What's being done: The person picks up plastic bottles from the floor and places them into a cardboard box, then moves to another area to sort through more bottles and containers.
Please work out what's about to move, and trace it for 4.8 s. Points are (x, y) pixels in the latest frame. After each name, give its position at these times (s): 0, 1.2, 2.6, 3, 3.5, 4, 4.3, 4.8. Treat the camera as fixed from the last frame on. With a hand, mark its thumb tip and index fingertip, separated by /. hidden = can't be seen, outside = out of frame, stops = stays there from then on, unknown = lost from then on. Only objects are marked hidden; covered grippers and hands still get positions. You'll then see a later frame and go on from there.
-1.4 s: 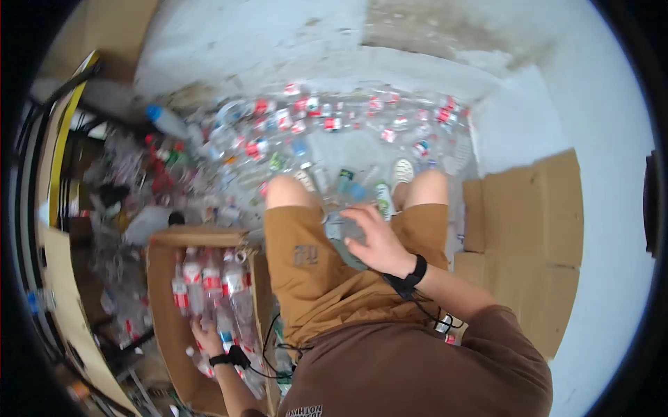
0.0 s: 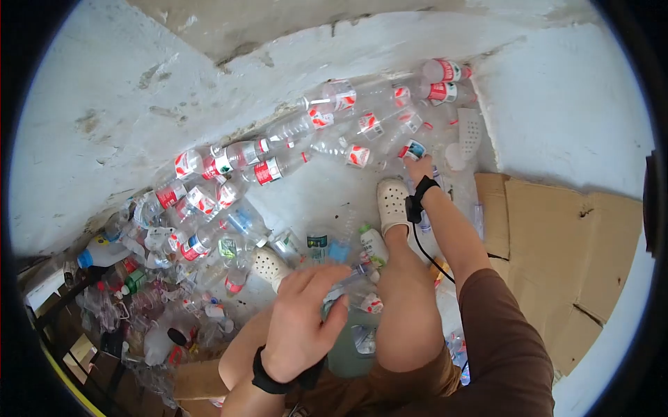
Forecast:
red-capped bottle with blue and red label: (413, 152) (214, 289) outside outside outside outside outside outside
clear bottle with red and white label: (358, 156) (358, 156) (472, 282) (478, 280) (472, 274) (489, 284) (507, 285) outside
left hand: (338, 299)/(341, 272) (252, 287)/(208, 241) outside/(162, 388) outside outside outside outside outside
right hand: (405, 157)/(425, 152) (372, 178)/(375, 141) (461, 293)/(470, 276) (465, 296)/(477, 272) (460, 286)/(465, 268) (483, 296)/(490, 279) (497, 300)/(504, 282) outside

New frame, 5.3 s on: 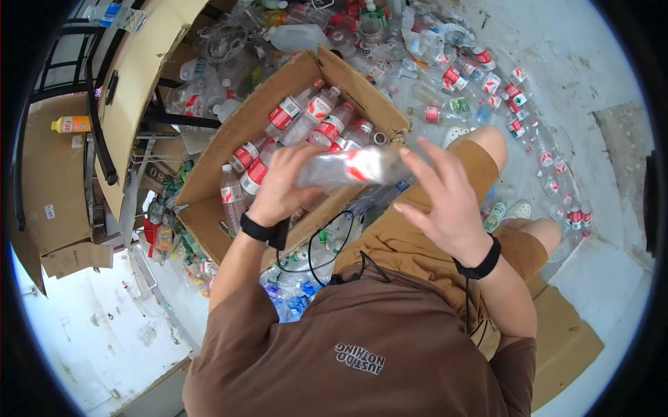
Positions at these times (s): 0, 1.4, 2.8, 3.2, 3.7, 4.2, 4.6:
clear bottle with red and white label: (352, 167) hidden hidden hidden hidden hidden (298, 216)
capless clear bottle with red and white label: hidden (604, 184) (561, 163) (562, 172) (578, 179) (602, 195) (315, 95)
left hand: (316, 194)/(327, 154) (497, 134)/(503, 119) (560, 152)/(563, 145) (559, 153)/(561, 143) (560, 152)/(561, 143) (577, 193)/(594, 162) (312, 128)/(294, 92)
right hand: (410, 205)/(412, 157) (568, 236)/(572, 223) (561, 170)/(566, 161) (559, 177)/(568, 166) (569, 185)/(581, 180) (588, 198)/(589, 185) (554, 218)/(554, 196)

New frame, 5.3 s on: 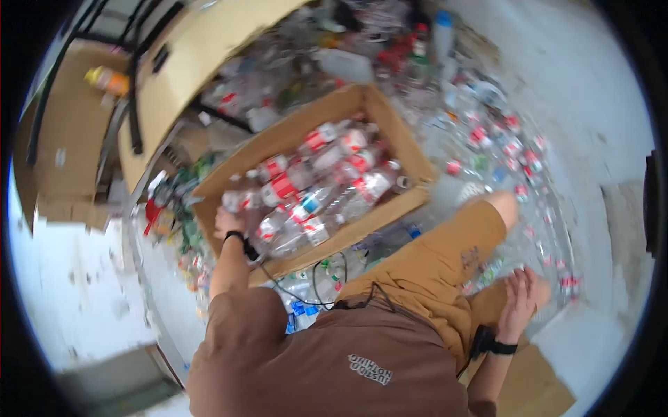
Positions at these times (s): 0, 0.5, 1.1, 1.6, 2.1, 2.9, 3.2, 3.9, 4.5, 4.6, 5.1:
capless clear bottle with red and white label: (240, 201) (246, 201) (227, 216) (232, 211) (244, 214) stops
red-capped bottle with red label: (457, 168) (457, 168) (457, 168) (457, 168) (457, 168) (457, 168) (457, 168) (461, 172) (477, 159) (487, 148) (347, 164)
left hand: (243, 215)/(223, 209) (242, 208)/(216, 199) (228, 227)/(211, 216) (228, 214)/(211, 209) (232, 233)/(220, 223) (386, 184)/(399, 165) (425, 179)/(433, 170) (470, 173)/(473, 164) (496, 167)/(502, 153) (508, 161)/(518, 143) (349, 180)/(376, 158)
right hand: (522, 280)/(526, 266) (516, 286)/(522, 273) (514, 285)/(519, 272) (516, 283)/(519, 270) (512, 278)/(516, 265) (521, 282)/(527, 270) (531, 274)/(536, 262) (552, 232)/(550, 225) (543, 223)/(543, 214) (542, 222)/(540, 215) (524, 238)/(521, 232)

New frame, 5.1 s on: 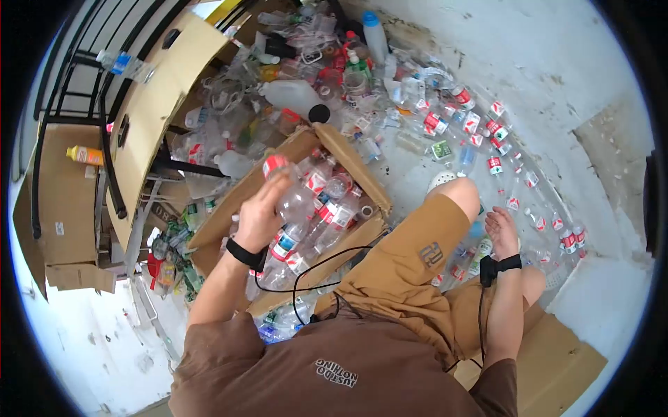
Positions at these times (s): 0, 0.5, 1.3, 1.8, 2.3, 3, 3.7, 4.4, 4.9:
red-capped bottle with red label: (289, 190) (339, 187) stops
capless Watsons water bottle: (542, 256) (542, 256) (542, 256) (542, 256) (542, 256) (542, 256) (520, 193) (511, 153) (507, 160)
left hand: (281, 205)/(294, 181) (286, 256)/(308, 251) (341, 210)/(353, 201) (526, 195)/(537, 192) (549, 191)/(553, 190) (549, 194)/(554, 194) (568, 197)/(561, 173) (563, 163)/(550, 145) (565, 162)/(548, 151)
right hand: (496, 213)/(493, 207) (495, 221)/(493, 215) (491, 223)/(491, 218) (497, 221)/(495, 217) (563, 243)/(562, 238) (529, 242)/(541, 240) (554, 228)/(557, 209) (541, 231)/(546, 220) (540, 224)/(543, 215)

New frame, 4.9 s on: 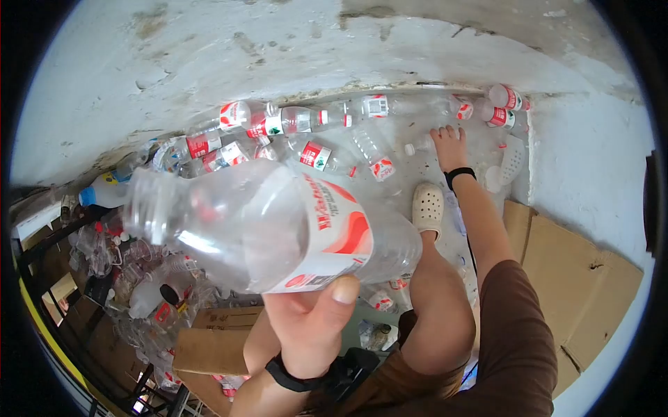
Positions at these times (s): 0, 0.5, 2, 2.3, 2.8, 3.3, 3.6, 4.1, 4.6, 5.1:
capless Watsons water bottle: (287, 229) (335, 175) (213, 371) stops
white-capped Watsons water bottle: (438, 143) (489, 182) outside outside (255, 397) (271, 381) stops
left hand: (350, 287)/(301, 218) (334, 322)/(281, 266) (227, 396)/(205, 395) outside (271, 414)/(244, 403) (283, 399)/(261, 390) (284, 396)/(264, 386) (251, 414)/(235, 406) outside outside
right hand: (441, 145)/(435, 130) (486, 209)/(503, 177) outside outside outside outside outside outside outside (449, 408)/(446, 395)

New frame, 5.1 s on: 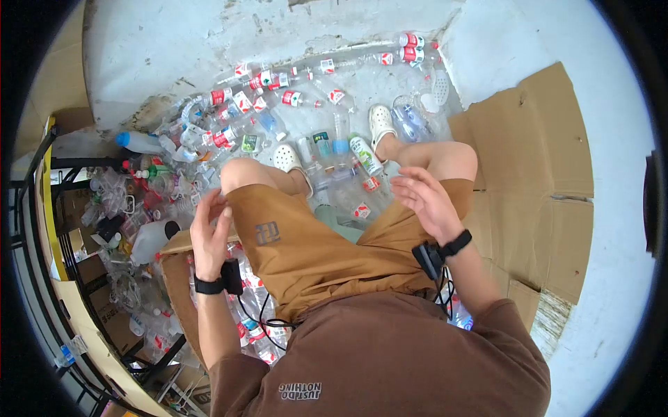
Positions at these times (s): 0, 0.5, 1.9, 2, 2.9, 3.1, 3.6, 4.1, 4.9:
clear bottle with yellow and red label: hidden hidden (305, 124) (273, 149) (210, 312) (220, 319) (232, 322) hidden hidden
left hand: (226, 211)/(218, 191) (245, 189)/(241, 164) (250, 195)/(240, 162) (259, 203)/(239, 156) (223, 324)/(206, 324) (230, 326)/(217, 328) (236, 330)/(220, 327) (223, 201)/(220, 186) (246, 184)/(248, 164)
right hand: (410, 179)/(401, 171) (360, 182)/(361, 178) (328, 155)/(307, 128) (311, 178)/(279, 147) (340, 184)/(329, 168) (339, 190)/(329, 176) (341, 184)/(334, 176) (350, 185)/(349, 180) (354, 210)/(339, 210)

